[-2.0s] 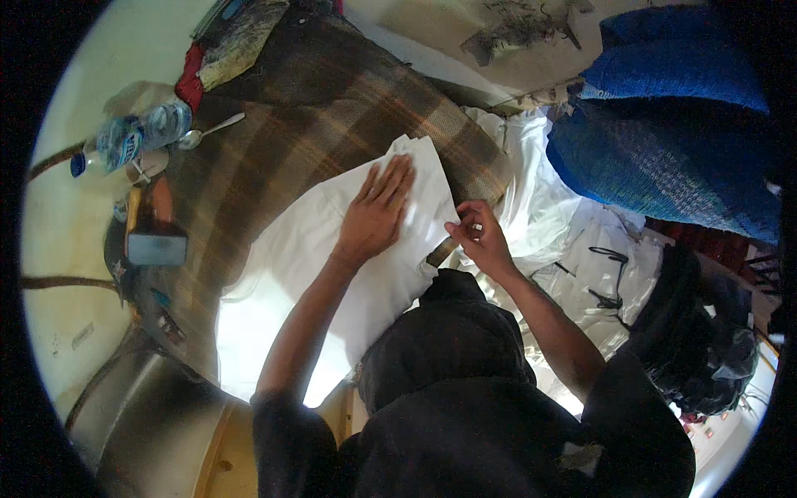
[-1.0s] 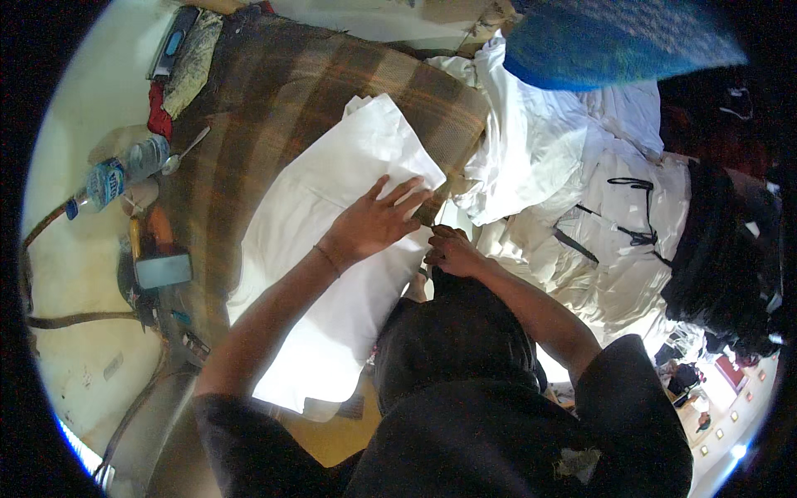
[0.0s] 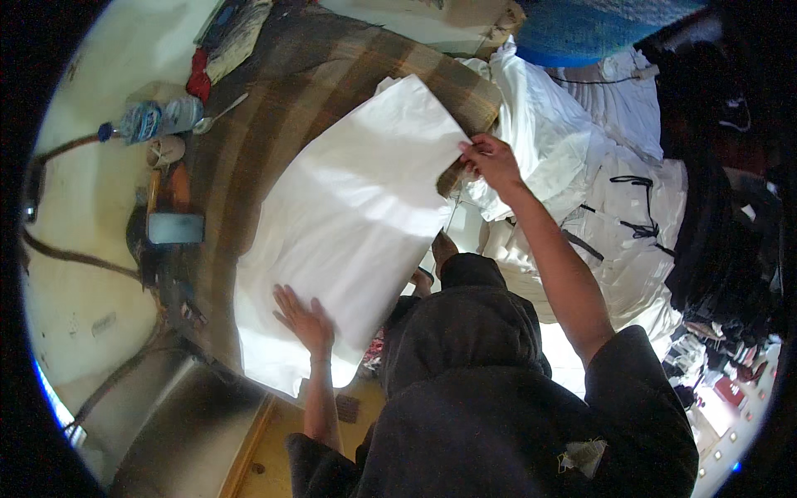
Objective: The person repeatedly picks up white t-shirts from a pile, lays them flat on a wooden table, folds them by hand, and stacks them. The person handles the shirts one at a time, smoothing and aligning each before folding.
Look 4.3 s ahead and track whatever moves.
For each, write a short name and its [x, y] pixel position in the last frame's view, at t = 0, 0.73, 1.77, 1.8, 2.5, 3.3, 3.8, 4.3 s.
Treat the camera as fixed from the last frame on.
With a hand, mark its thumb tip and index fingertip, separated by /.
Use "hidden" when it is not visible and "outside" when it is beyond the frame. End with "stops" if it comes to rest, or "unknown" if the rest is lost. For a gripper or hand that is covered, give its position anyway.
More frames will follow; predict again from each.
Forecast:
white t-shirt: [351, 230] [348, 257] [332, 242] stops
white t-shirt: hidden hidden [524, 163] [524, 163] [531, 143] [569, 187] [598, 207] [554, 380]
left hand: [312, 298]/[285, 285] [377, 375]/[364, 374] [425, 287]/[421, 285] [430, 272]/[427, 271] [512, 176]/[512, 183] [544, 211]/[531, 198] [561, 255]/[536, 237] [521, 392]/[516, 352]
right hand: [456, 148]/[461, 153] [480, 217]/[482, 207] [502, 145]/[507, 137] [506, 145]/[509, 138] [544, 136]/[551, 142] [595, 254]/[594, 255] [588, 223]/[593, 201] [593, 345]/[607, 334]

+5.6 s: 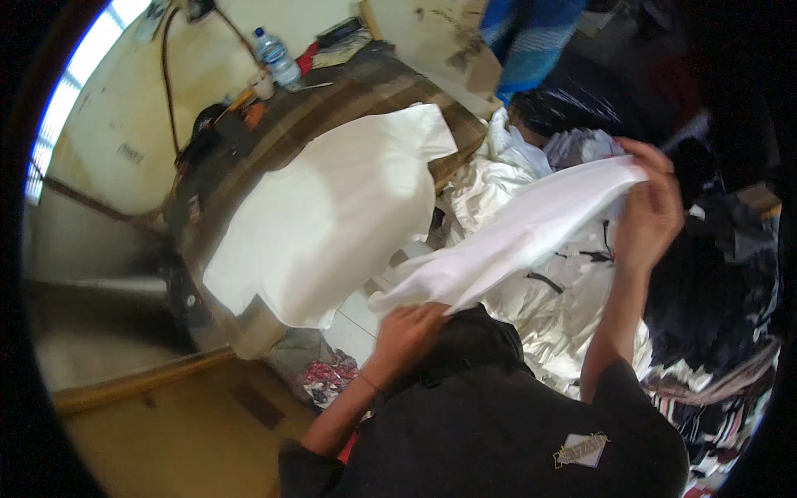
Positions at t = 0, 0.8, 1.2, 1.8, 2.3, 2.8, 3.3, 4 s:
white t-shirt: [517, 237] [637, 267] [540, 260] [458, 144] [389, 295] [321, 217] [315, 214] [273, 258]
left hand: [446, 325]/[450, 305] [540, 319]/[544, 304] [408, 338]/[403, 326] [315, 280]/[311, 269] [278, 364]/[280, 359] [232, 234]/[233, 239] [241, 256]/[235, 259] [224, 308]/[225, 316]
right hand: [632, 175]/[625, 164] [684, 190]/[687, 167] [725, 188]/[720, 173] [576, 237]/[578, 225] [522, 221]/[525, 216] [382, 127]/[390, 124] [269, 217]/[255, 209] [269, 232]/[251, 228]

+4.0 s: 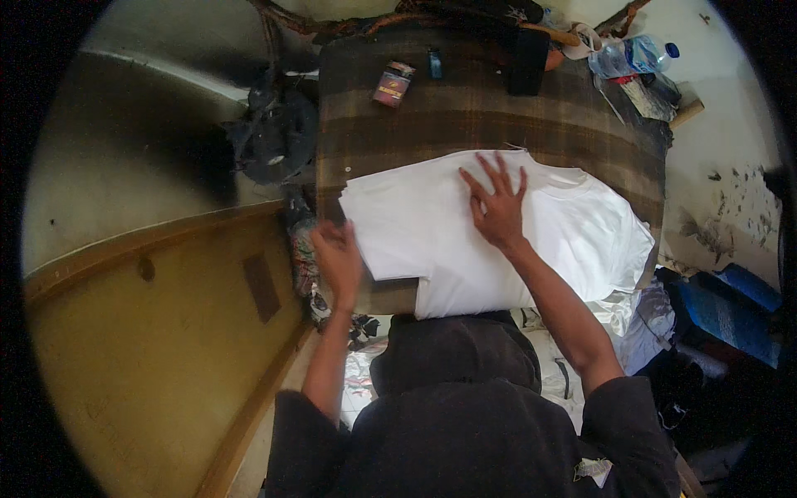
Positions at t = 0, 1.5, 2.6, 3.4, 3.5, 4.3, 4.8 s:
white t-shirt: [479, 249] [495, 223] [532, 225] [588, 231] [584, 228] [573, 221] [554, 239]
left hand: [348, 222]/[340, 228] [420, 319]/[418, 317] [448, 271]/[444, 264] [611, 227]/[623, 211] [620, 228]/[626, 216] [609, 276]/[609, 274] [613, 268]/[613, 264]
right hand: [474, 192]/[461, 168] [436, 271]/[423, 276] [647, 232]/[650, 232] [620, 275]/[617, 279] [611, 282]/[606, 287] [566, 292]/[568, 286] [556, 329]/[558, 331]

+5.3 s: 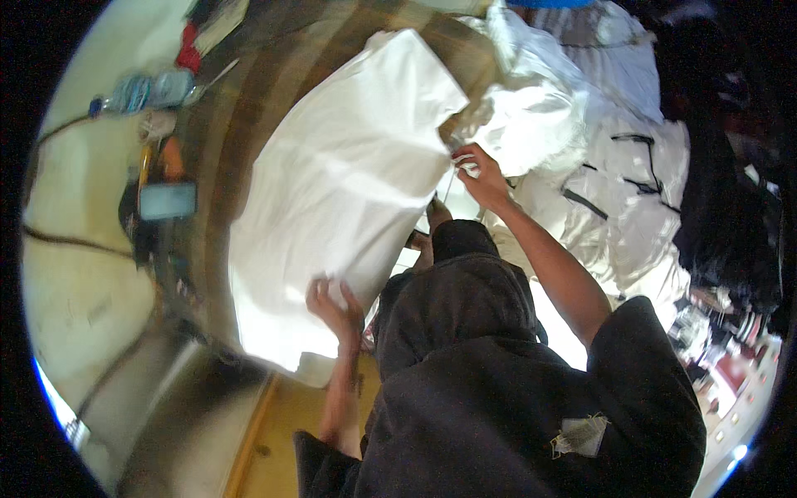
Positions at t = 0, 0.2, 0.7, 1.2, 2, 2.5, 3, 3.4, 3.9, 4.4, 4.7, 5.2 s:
white t-shirt: [342, 199] [351, 208] [363, 208] [360, 203] [369, 206] [358, 227] [361, 247] [363, 245] [352, 233] [359, 219] [352, 196] [328, 204]
white t-shirt: hidden hidden hidden hidden hidden hidden hidden hidden hidden [524, 133] [524, 133] [521, 117]
left hand: [341, 283]/[326, 277] [351, 352]/[354, 354] [367, 355]/[366, 357] [287, 271]/[266, 266] [252, 253]/[247, 257] [252, 267]/[250, 271] [269, 306]/[256, 305] [270, 345]/[272, 349] [288, 339]/[274, 339] [267, 247]/[259, 244] [253, 243]/[240, 239] [397, 182]/[384, 160]
right hand: [453, 166]/[453, 151] [462, 166]/[467, 161] [481, 176]/[486, 171] [483, 104]/[488, 106] [427, 44]/[439, 43] [288, 154]/[295, 143] [275, 280]/[252, 277] [276, 281]/[254, 274] [307, 285]/[285, 280] [498, 151]/[507, 131] [542, 197]/[552, 186] [518, 101]/[529, 70]

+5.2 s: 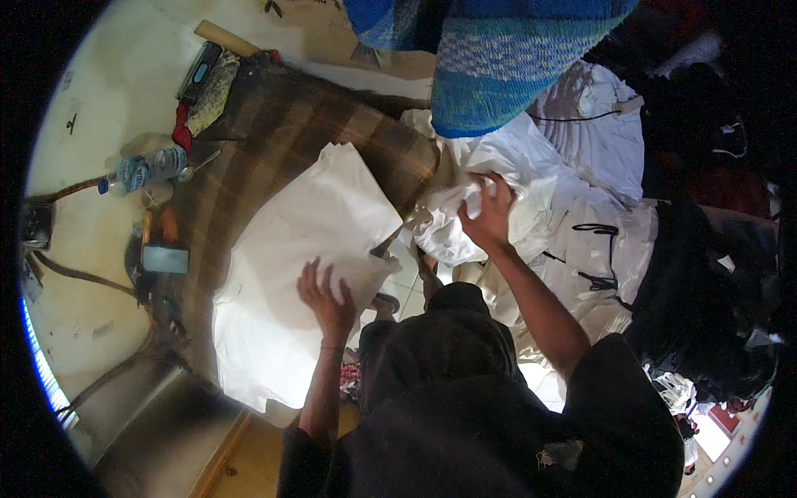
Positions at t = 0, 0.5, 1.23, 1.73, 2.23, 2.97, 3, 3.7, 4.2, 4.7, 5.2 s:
white t-shirt: [467, 218] [486, 230] [469, 319] [659, 361] [459, 436] [410, 450] [408, 452] [577, 496] outside outside [418, 366]
left hand: [342, 280]/[329, 264] [472, 291]/[472, 288] [456, 339]/[456, 331] [394, 366]/[395, 360] [470, 438]/[468, 422] [418, 471]/[400, 449] [419, 473]/[400, 454] [485, 456]/[494, 445] [436, 438]/[437, 430] [206, 464]/[200, 463] [369, 411]/[367, 408]
right hand: [464, 202]/[476, 172] [509, 289]/[510, 277] [571, 306]/[581, 297] unknown

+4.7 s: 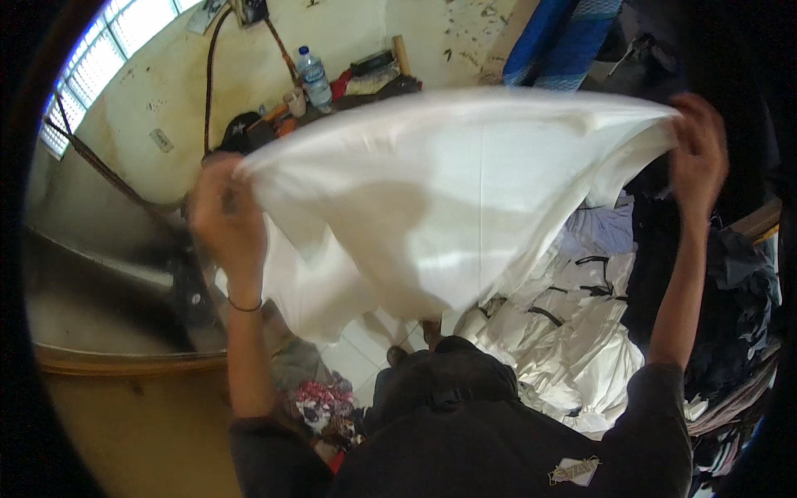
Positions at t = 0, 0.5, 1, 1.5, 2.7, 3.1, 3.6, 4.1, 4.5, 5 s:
white t-shirt: [448, 193] [427, 345] [346, 251] [337, 237] [302, 251] [293, 261] [313, 263] [309, 251] [364, 245] [379, 194]
left hand: [249, 178]/[245, 172] [353, 386]/[350, 383] [232, 265]/[230, 265] [254, 251]/[253, 254] [262, 320]/[257, 327] [272, 343]/[270, 349] [351, 368]/[350, 373] [347, 383]/[342, 382] [349, 238]/[346, 232] [405, 178]/[398, 155]
right hand: [667, 124]/[668, 116] [520, 327]/[524, 328] [434, 148]/[441, 146] [372, 176]/[372, 168] [265, 294]/[247, 291] [245, 300]/[229, 297] [294, 311]/[292, 312] [309, 294]/[301, 285] [463, 150]/[470, 147] [461, 157]/[468, 156]

